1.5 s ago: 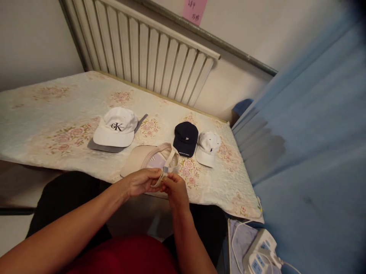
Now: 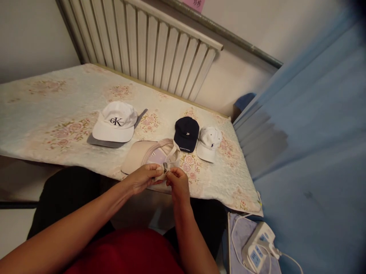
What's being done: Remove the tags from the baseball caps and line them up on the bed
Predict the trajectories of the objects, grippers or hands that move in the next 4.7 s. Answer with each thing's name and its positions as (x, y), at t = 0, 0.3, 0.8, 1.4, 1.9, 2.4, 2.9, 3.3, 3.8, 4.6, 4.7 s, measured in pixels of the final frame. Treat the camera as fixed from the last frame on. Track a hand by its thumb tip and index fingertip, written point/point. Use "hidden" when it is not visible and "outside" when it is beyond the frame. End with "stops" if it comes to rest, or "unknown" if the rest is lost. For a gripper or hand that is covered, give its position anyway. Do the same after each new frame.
right hand: (168, 173)/(169, 173) (169, 171)/(169, 172) (167, 171)/(168, 173) (168, 173)/(166, 173) (167, 173)/(164, 174) (167, 175)/(164, 175) (165, 175)/(163, 175) (166, 174)/(161, 176) (164, 175)/(159, 176) (161, 175)/(163, 170) (161, 178)/(164, 174)

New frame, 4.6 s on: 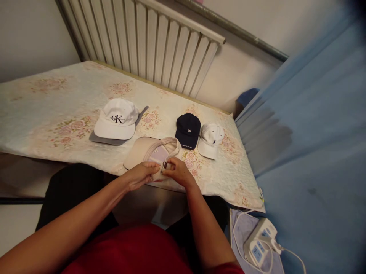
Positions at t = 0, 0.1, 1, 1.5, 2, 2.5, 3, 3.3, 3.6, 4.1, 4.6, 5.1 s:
left hand: (163, 168)/(163, 171) (163, 168)/(162, 172) (158, 172)/(159, 167) (157, 173)/(156, 176) (164, 170)/(161, 173) (165, 172)/(163, 172) (164, 172)/(163, 176) (163, 174)/(158, 180) (164, 174)/(157, 180) (164, 173)/(161, 179) (162, 175)/(157, 182) (162, 178)/(156, 186)
right hand: (163, 172)/(164, 167) (163, 174)/(166, 170) (165, 168)/(165, 162) (166, 167)/(168, 170) (165, 167)/(168, 172) (165, 164)/(164, 170) (165, 164)/(167, 171) (164, 167)/(166, 175) (164, 169)/(161, 172) (164, 169)/(160, 168) (169, 164)/(166, 167) (175, 160)/(171, 164)

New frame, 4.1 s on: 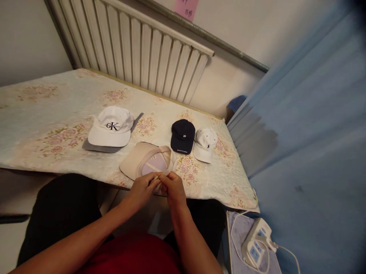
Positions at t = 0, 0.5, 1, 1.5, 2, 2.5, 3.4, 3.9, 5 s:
beige baseball cap: (148, 161) (149, 161) (148, 163) (149, 163) (148, 162) (149, 164) (154, 164) (176, 151) (169, 142)
left hand: (161, 179)/(159, 185) (159, 181)/(154, 189) (159, 184)/(154, 192) (164, 185)/(158, 191) (165, 186)/(163, 190) (171, 184)/(166, 187) (174, 156)/(176, 155) (162, 150)/(167, 145) (135, 134)/(146, 124)
right hand: (161, 175)/(157, 174) (166, 169)/(163, 173) (172, 166)/(168, 170) (174, 178)/(172, 183) (168, 188)/(166, 187) (168, 189)/(167, 182) (136, 208)/(135, 192) (167, 162)/(168, 152) (200, 153)/(191, 143)

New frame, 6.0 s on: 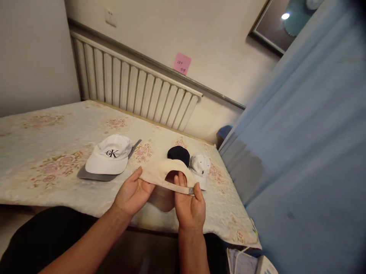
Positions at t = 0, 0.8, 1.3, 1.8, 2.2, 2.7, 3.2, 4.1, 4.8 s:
beige baseball cap: (170, 174) (165, 180) (167, 175) (168, 176) (174, 179) (176, 179) (172, 183) (164, 187) (163, 182)
left hand: (141, 167)/(152, 159) (156, 175)/(164, 168) (150, 169)/(159, 163) (150, 172)/(159, 164) (157, 178)/(162, 169) (143, 173)/(151, 165) (145, 177)/(153, 172) (152, 178)/(164, 178) (140, 171)/(147, 162)
right hand: (197, 181)/(189, 172) (177, 183)/(173, 184) (193, 183)/(194, 171) (189, 182)/(190, 170) (187, 186)/(194, 174) (190, 186)/(194, 175) (184, 188)/(185, 177) (196, 196)/(179, 188) (180, 203)/(176, 196)

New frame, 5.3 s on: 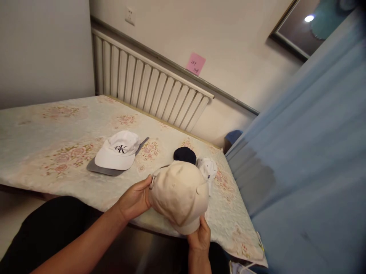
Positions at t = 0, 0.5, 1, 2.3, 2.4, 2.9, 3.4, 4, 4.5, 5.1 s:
beige baseball cap: (180, 195) (181, 214) (177, 201) (168, 151) (166, 144) (163, 137) (163, 141) (161, 146) (159, 151) (159, 151)
left hand: (154, 178)/(163, 175) (153, 183)/(161, 186) (150, 179)/(161, 182) (133, 187)/(134, 185) (131, 194)/(135, 191) (130, 198)/(134, 194) (130, 197)/(134, 194) (130, 195)/(134, 195) (128, 196)/(133, 197) (125, 189)/(129, 190)
right hand: (201, 211)/(197, 206) (207, 218)/(200, 213) (204, 211)/(199, 206) (165, 186)/(167, 185) (164, 176)/(168, 176) (161, 158)/(163, 159) (160, 164)/(161, 164) (158, 168)/(159, 168) (157, 174)/(157, 175) (164, 197)/(160, 195)

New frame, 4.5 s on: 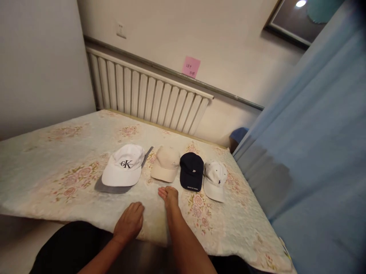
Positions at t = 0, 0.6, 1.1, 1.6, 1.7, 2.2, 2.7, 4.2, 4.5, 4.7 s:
white CK baseball cap: (124, 165) (124, 165) (125, 165) (125, 165) (127, 165) (127, 148) (154, 180) (168, 200) (176, 205) (176, 204)
left hand: (139, 213)/(144, 214) (136, 206)/(139, 207) (118, 172)/(104, 171) (121, 168)/(113, 164) (121, 167)/(116, 164) (120, 155)/(121, 145) (142, 190)/(145, 177) (170, 206)/(168, 186) (168, 202)/(169, 187) (166, 201)/(166, 185)
right hand: (166, 185)/(166, 186) (176, 210)/(172, 207) (176, 210)/(171, 208) (176, 210)/(171, 209) (176, 210)/(171, 209) (176, 210)/(171, 209) (178, 209)/(174, 209) (188, 230)/(177, 209) (186, 223)/(181, 206) (189, 222)/(183, 207)

